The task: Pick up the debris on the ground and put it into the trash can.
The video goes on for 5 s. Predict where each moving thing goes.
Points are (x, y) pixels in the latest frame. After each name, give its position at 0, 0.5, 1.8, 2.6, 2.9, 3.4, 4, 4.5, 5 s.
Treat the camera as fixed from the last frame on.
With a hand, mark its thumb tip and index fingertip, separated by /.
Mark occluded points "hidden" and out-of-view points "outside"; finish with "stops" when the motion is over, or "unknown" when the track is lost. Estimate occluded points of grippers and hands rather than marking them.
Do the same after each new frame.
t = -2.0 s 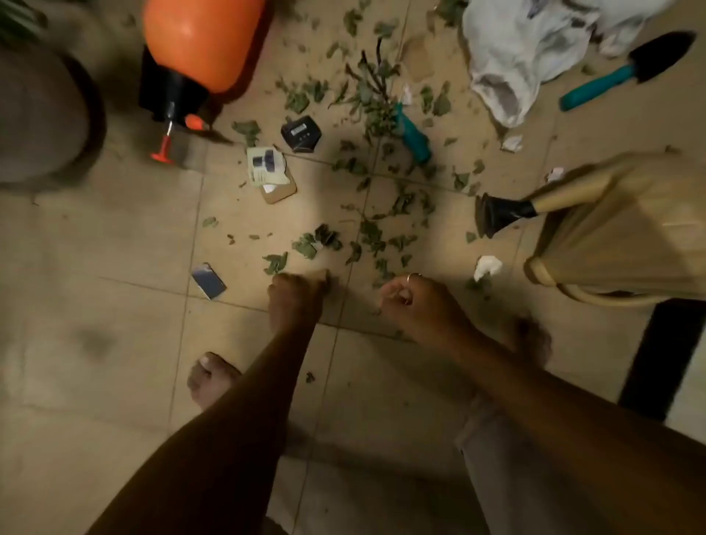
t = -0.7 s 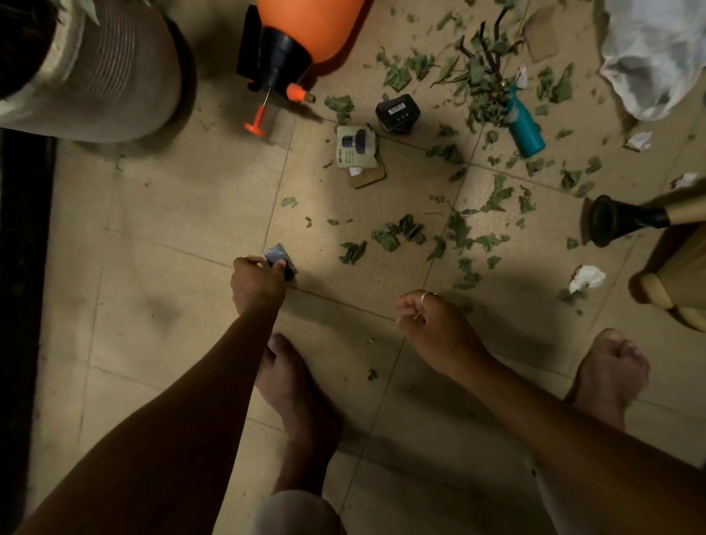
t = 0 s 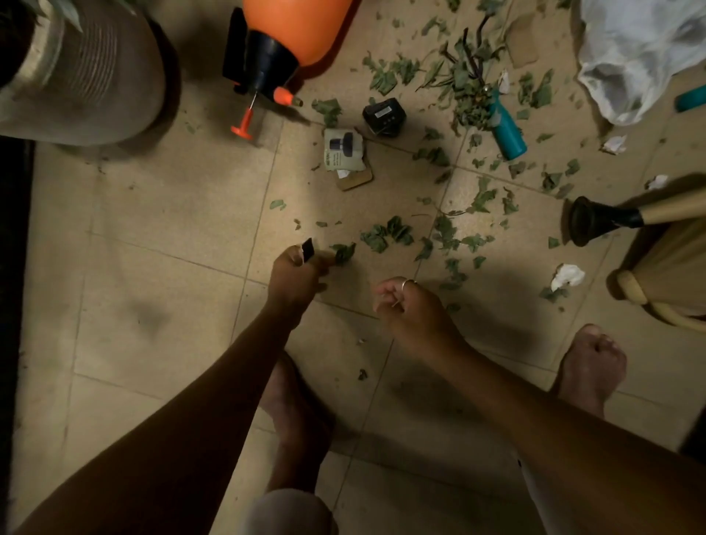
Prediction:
dark blue card scrap: (308, 250) (420, 283) (467, 313) (441, 301) (431, 295) (321, 285) (304, 272) (311, 250) (316, 282)
crumpled white paper: (567, 277) (567, 277) (567, 277) (532, 266) hidden hidden hidden hidden hidden
pale green printed cardboard: (343, 149) (343, 149) (343, 149) (343, 149) (343, 149) (343, 149) (348, 164) (327, 230) hidden
brown cardboard with white label: (355, 178) (355, 178) (355, 178) (355, 178) (355, 178) (355, 178) (355, 178) (347, 190) (339, 202)
left hand: (327, 255)/(324, 256) (426, 315)/(440, 253) (499, 251)/(501, 273) (447, 232)/(465, 260) (443, 218)/(462, 236) (321, 209)/(345, 243) (306, 222)/(306, 214) (297, 181)/(320, 188) (309, 212)/(321, 230)
right hand: (378, 301)/(374, 289) (430, 277)/(425, 266) (555, 289)/(561, 266) (524, 266)/(525, 251) (434, 257)/(437, 250) (348, 180)/(342, 146) (355, 164)/(363, 152) (311, 215)/(320, 219) (345, 205)/(345, 173)

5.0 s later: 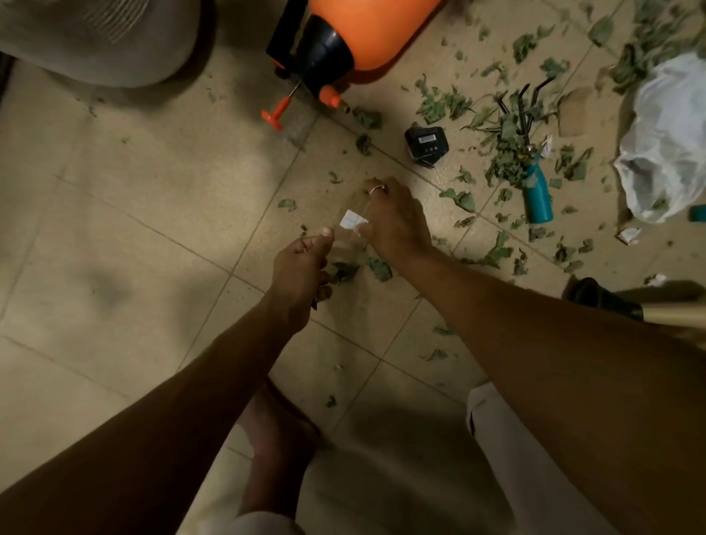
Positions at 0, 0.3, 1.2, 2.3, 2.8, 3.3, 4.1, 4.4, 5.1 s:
dark blue card scrap: (314, 303) (323, 294) (347, 268) hidden hidden hidden (434, 268) hidden hidden
small tan cardboard piece: (574, 113) (574, 113) (574, 113) (574, 113) (568, 110) (583, 140) hidden hidden hidden
left hand: (325, 227)/(332, 249) (314, 187)/(324, 211) (367, 229)/(361, 217) (479, 202)/(469, 206) (477, 188)/(469, 207) (519, 145)/(530, 153) (458, 239)/(472, 224) (488, 220)/(493, 207) (575, 210)/(588, 184)
right hand: (359, 224)/(367, 191) (387, 204)/(377, 203) (428, 136)/(421, 130) (578, 112)/(595, 97) (576, 115)/(580, 82) (589, 140)/(585, 118) (553, 151)/(549, 137) (579, 148)/(570, 148) (605, 212)/(606, 213)

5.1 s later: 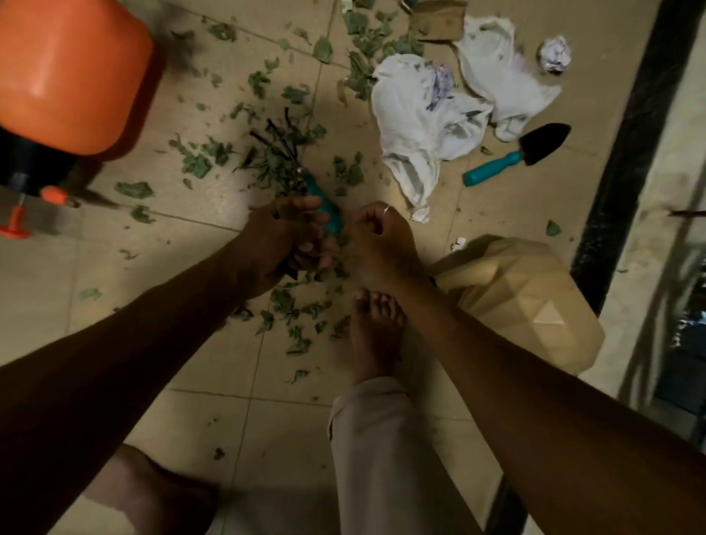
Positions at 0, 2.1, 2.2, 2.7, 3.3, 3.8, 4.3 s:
dark blue card scrap: hidden (320, 278) (317, 280) (286, 295) hidden hidden hidden
small white paper scrap: (458, 244) hidden (433, 214) hidden hidden hidden hidden
left hand: (318, 232)/(322, 205) (351, 254)/(361, 231) (355, 240)/(362, 223) (348, 173)/(367, 218) unknown
right hand: (352, 222)/(353, 222) (448, 223)/(451, 220) (430, 221)/(428, 220) (315, 218)/(308, 210) unknown

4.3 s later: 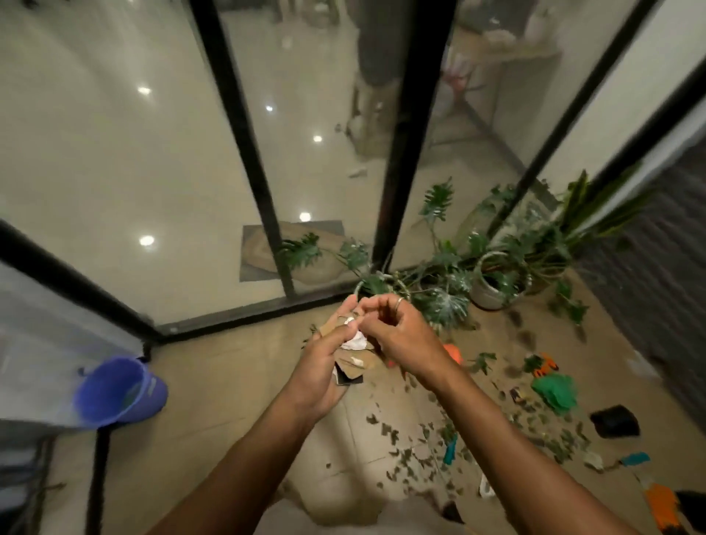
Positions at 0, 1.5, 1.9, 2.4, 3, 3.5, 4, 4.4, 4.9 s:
dark blue card scrap: (347, 377) (30, 377) hidden hidden hidden hidden hidden hidden hidden
left hand: (360, 326)/(360, 298) outside/(18, 374) (104, 388)/(106, 401) (130, 391)/(132, 396) (60, 360)/(63, 359) (12, 295)/(20, 293) (170, 248)/(179, 247) (401, 303)/(404, 304) (580, 379)/(588, 384)
right hand: (360, 321)/(362, 311) (14, 340)/(22, 350) (112, 370)/(113, 374) (134, 371)/(135, 376) (67, 334)/(64, 339) (35, 269)/(32, 273) (210, 258)/(209, 264) (444, 332)/(445, 327) (637, 434)/(642, 431)

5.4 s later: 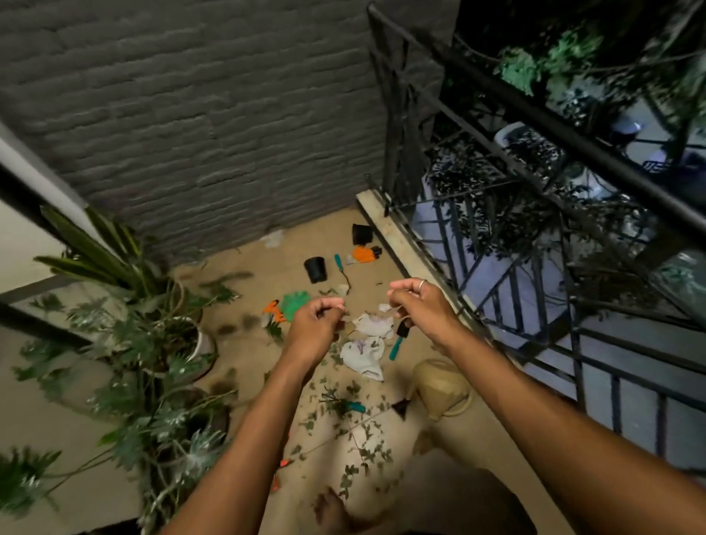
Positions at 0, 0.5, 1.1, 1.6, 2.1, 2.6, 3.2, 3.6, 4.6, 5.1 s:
white plastic bag: (362, 356) (362, 356) (359, 350) (359, 360) (358, 352) (352, 340) (356, 342) (359, 353) (355, 345) (343, 346)
white plastic bag: (374, 325) (374, 325) (374, 325) (374, 325) (374, 325) (374, 325) (374, 325) (369, 328) (358, 352) (344, 344)
left hand: (339, 307)/(346, 305) (354, 317)/(360, 317) (345, 370)/(346, 371) (363, 343)/(361, 346) (353, 330)/(361, 338) (351, 336)/(352, 335) (352, 330)/(360, 336) (359, 345)/(359, 342) (356, 334)/(359, 337) (330, 327)/(346, 337)
right hand: (391, 293)/(389, 289) (382, 307)/(381, 308) (363, 365)/(362, 362) (368, 344)/(365, 338) (357, 341)/(359, 339) (357, 336)/(356, 337) (356, 341)/(353, 334) (377, 329)/(376, 321) unknown

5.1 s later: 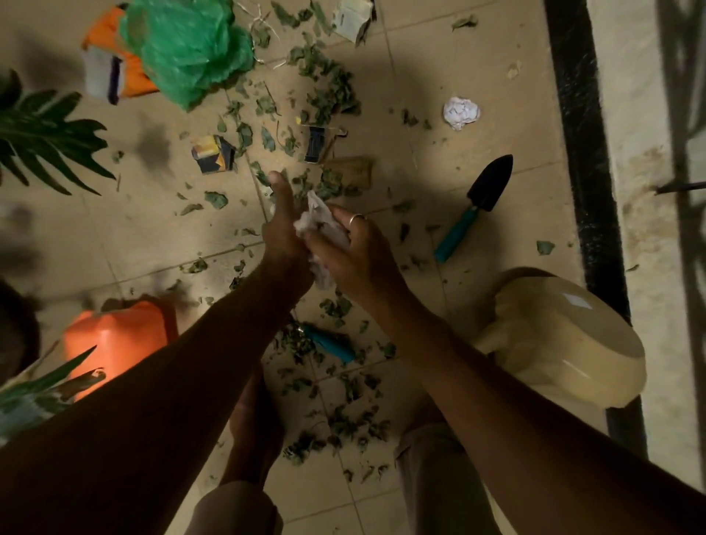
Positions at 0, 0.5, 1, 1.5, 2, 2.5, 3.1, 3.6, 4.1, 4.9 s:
white plastic bag: (320, 235) (311, 239) (292, 245) (294, 230) (308, 219) (227, 212) (237, 202) (252, 188) (233, 165) (217, 191)
white plastic bag: (327, 226) (311, 221) (298, 231) (298, 210) (327, 188) (246, 194) hidden hidden hidden hidden
brown cardboard strip: (347, 173) (347, 173) (335, 167) (344, 201) (329, 237) (233, 263) hidden hidden hidden hidden
dark printed cardboard piece: (319, 142) (319, 142) (319, 142) (319, 142) (319, 142) (319, 142) (319, 142) (309, 125) (305, 130) hidden
left hand: (280, 166)/(336, 203) (327, 226)/(329, 230) (306, 244)/(307, 248) (308, 224)/(307, 217) (314, 164)/(351, 196) (263, 221)/(271, 217) (267, 199)/(255, 204) (269, 184)/(258, 175) (252, 165)/(252, 161) (236, 180)/(230, 163)

